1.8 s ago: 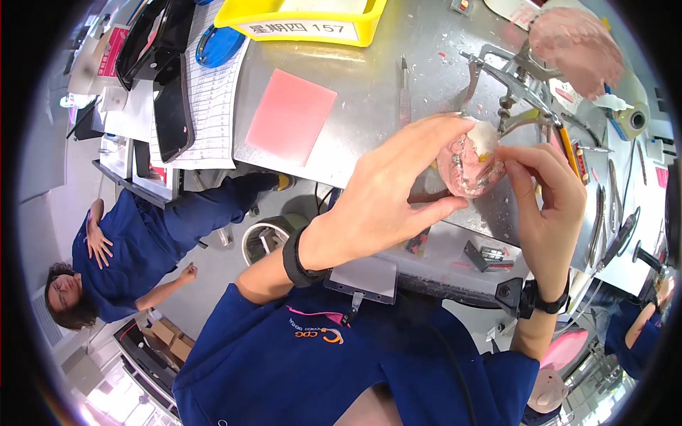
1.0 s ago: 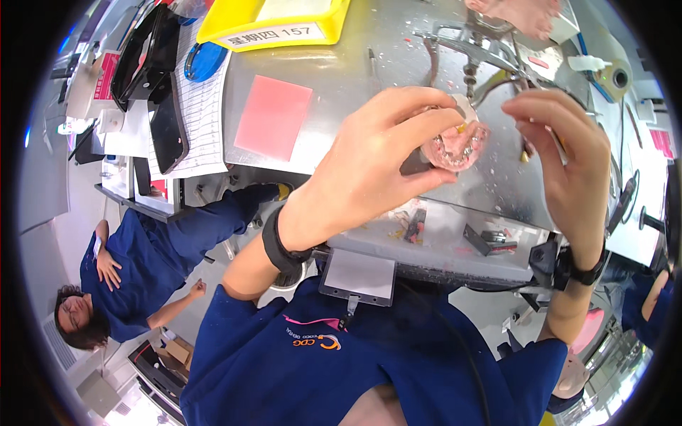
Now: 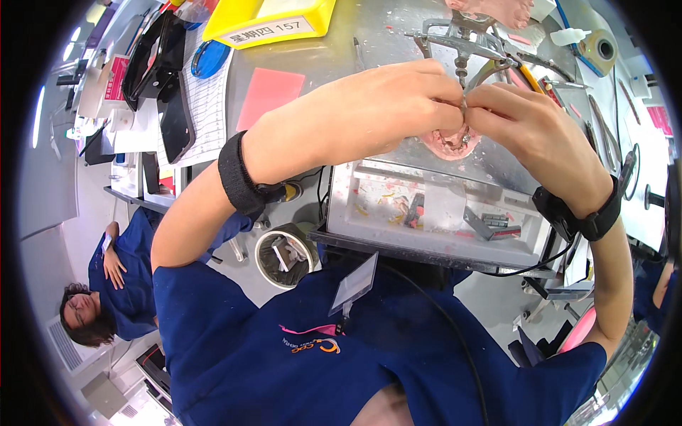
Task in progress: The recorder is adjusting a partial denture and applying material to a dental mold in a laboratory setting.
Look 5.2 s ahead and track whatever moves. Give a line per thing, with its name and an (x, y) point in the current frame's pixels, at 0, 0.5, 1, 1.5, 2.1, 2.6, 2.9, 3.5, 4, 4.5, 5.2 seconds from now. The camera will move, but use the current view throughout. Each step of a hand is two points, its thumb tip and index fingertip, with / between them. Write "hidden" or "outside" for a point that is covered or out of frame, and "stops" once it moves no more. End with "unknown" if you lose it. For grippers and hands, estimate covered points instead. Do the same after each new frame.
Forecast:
metal articulator with pink dental casts: (454, 133) (457, 119) (468, 120) (466, 111) (484, 100) (486, 99) (488, 99) (486, 104) (474, 113) (475, 114) (475, 107)
metal partial denture framework: (452, 146) (449, 147) (462, 148) (465, 135) (479, 105) (481, 106) (484, 107) (497, 98) (477, 109) (477, 104) (475, 81)
thin steel carving tool: hidden hidden hidden (596, 175) (542, 174) (531, 188) (537, 201) (586, 194) (572, 157) (562, 155) (593, 140)
left hand: (414, 130)/(448, 126) (418, 125)/(444, 112) (450, 165)/(453, 106) (460, 151)/(461, 80) (477, 147)/(466, 80) (475, 141)/(468, 79) (475, 139)/(468, 78) (476, 145)/(465, 87) (469, 156)/(468, 103) (472, 158)/(465, 98) (457, 82)/(469, 71)
right hand: (494, 136)/(478, 122) (569, 81)/(573, 83) (587, 75)/(588, 68) (579, 165)/(591, 151) (501, 167)/(538, 148) (485, 132)/(504, 131) (490, 143)/(505, 140) (550, 172)/(581, 160) (561, 149)/(557, 146) (552, 142)/(555, 144) (590, 152)/(599, 142)

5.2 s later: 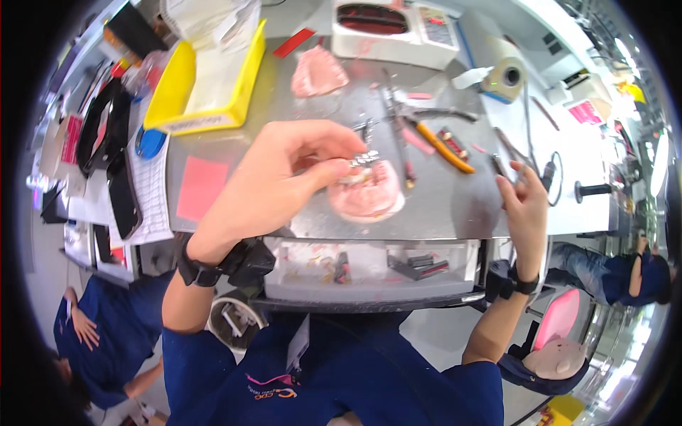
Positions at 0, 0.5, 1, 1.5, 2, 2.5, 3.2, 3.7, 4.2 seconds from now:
metal articulator with pink dental casts: (364, 184) (364, 184) (364, 184) (363, 181) (361, 191) (357, 177) (330, 155) stops
metal partial denture framework: (363, 160) (256, 41) hidden hidden hidden hidden hidden hidden hidden
small white squeeze bottle: (470, 78) (470, 78) (471, 78) (474, 54) (465, 58) stops
black-handled brush: hidden hidden hidden hidden hidden (570, 80) (582, 86) (550, 110) (425, 196)
left hand: (348, 163)/(360, 149) (247, 28)/(265, 29) (304, 74)/(292, 29) (329, 89)/(312, 42) (322, 110)/(310, 61) (308, 97)/(296, 41) (328, 85)/(324, 50) (334, 88)/(319, 98) (337, 83)/(335, 72)
right hand: (500, 179)/(509, 166) (547, 145)/(557, 139) (475, 94)/(477, 90) (462, 56)/(476, 72) (578, 64)/(585, 75) (571, 72)/(570, 79) (592, 79)/(589, 83) (593, 119)/(582, 109) (463, 214)/(478, 206)

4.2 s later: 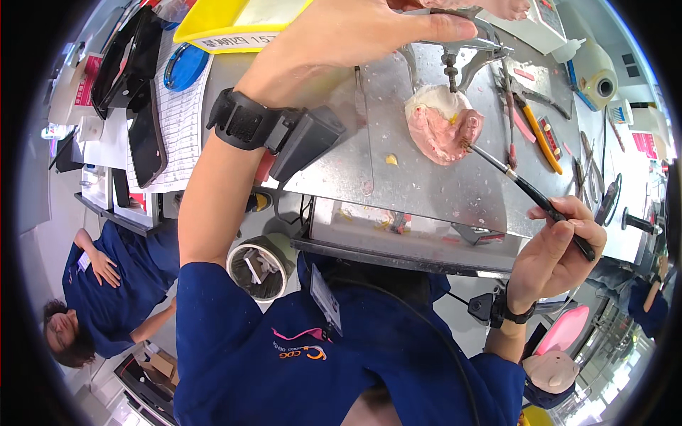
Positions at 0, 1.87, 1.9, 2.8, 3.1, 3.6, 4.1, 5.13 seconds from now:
metal articulator with pink dental casts: (445, 117) (441, 115) (440, 114) (439, 116) (440, 118) (444, 117) (460, 113) (474, 117)
black-handled brush: (530, 192) (535, 178) (535, 178) (474, 224) (470, 210) (476, 220) (529, 228) (544, 175)
left hand: (474, 33)/(460, 20) (472, 27)/(433, 33) (465, 28)/(426, 36) (447, 18)/(406, 42) (448, 17)/(403, 45) (444, 18)/(401, 43) (458, 25)/(408, 40) (465, 50)/(497, 3)
right hand: (566, 226)/(575, 220) (575, 207)/(585, 202) (576, 206)/(585, 200) (493, 269)/(531, 279) (481, 260)/(516, 279) (488, 264)/(522, 274) (559, 261)/(582, 263) (567, 188)/(588, 186)

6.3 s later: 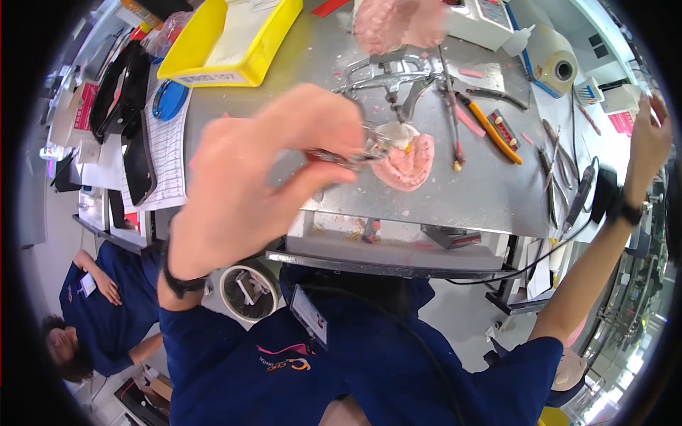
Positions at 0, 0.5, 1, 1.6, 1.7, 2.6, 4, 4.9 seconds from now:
metal articulator with pink dental casts: (404, 149) (404, 150) (405, 157) (397, 153) (385, 159) (385, 163) (379, 161) (353, 162)
metal partial denture framework: (360, 152) (416, 177) (406, 175) (396, 172) (386, 186) (399, 187) (396, 190) (408, 186)
left hand: (344, 170)/(362, 140) (386, 183)/(409, 169) (378, 180)/(403, 161) (368, 192)/(384, 144) (364, 193)/(374, 142) (370, 154)/(382, 139) (377, 204)/(385, 174) (333, 155)/(351, 89)
right hand: (641, 91)/(648, 97) (431, 138)/(430, 135) (434, 145)/(440, 130) (428, 164)/(426, 140) (428, 175)/(426, 148) (425, 156)/(416, 155) (412, 198)/(410, 178) (373, 217)/(427, 148)

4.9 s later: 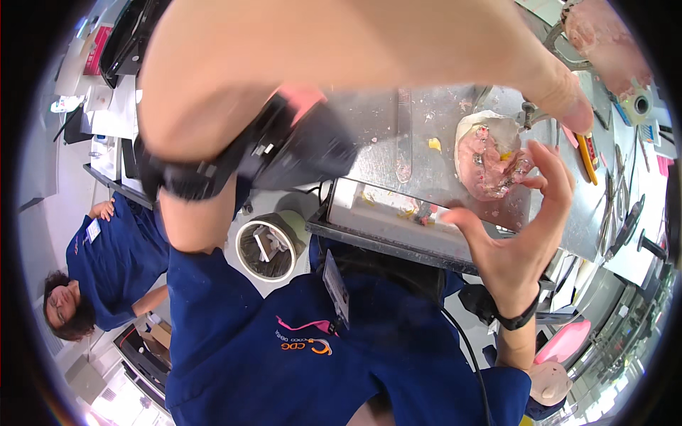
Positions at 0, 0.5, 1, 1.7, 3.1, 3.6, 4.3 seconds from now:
metal articulator with pink dental casts: (494, 153) (586, 166) (600, 161) (607, 161) (601, 124) (602, 122) (556, 63)
metal partial denture framework: (505, 183) (586, 161) (595, 158) (593, 162) (579, 122) (616, 150) (569, 83)
left hand: (448, 129)/(494, 52) (565, 173)/(624, 142) (589, 170)/(621, 140) (573, 158)/(623, 87) unknown
right hand: (452, 207)/(537, 148) (574, 207)/(616, 153) (610, 215)/(617, 148) (637, 233)/(618, 150) (618, 216)/(636, 160) (505, 187)/(668, 191) (630, 175)/(628, 180)

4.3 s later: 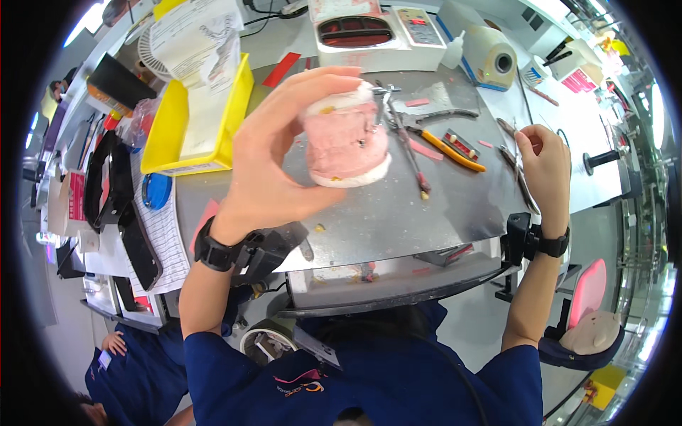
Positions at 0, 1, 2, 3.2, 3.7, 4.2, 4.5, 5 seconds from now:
metal articulator with pink dental casts: (345, 138) (345, 143) (332, 172) (369, 192) (361, 193) (358, 203) (358, 199) (361, 198)
metal partial denture framework: (362, 143) hidden (340, 193) (384, 204) (375, 207) (372, 220) (374, 215) (378, 213)
wax-coated metal spatula: (406, 144) (518, 128) (526, 78) (528, 77) (523, 78) (348, 169) (339, 166) (315, 167)
left hand: (343, 175)/(356, 81) (349, 172)/(368, 103) (306, 109)/(310, 66) (324, 105)/(326, 138) (330, 103)/(328, 138) (335, 102)/(315, 146) (332, 103)/(314, 146) (330, 104)/(314, 148)
right hand: (519, 133)/(522, 137) (518, 112)/(510, 118) (540, 77)/(537, 72) (539, 79)/(537, 72) (538, 76)/(535, 72) (386, 266)/(410, 155) (371, 257)/(390, 172) (369, 215)/(383, 176)

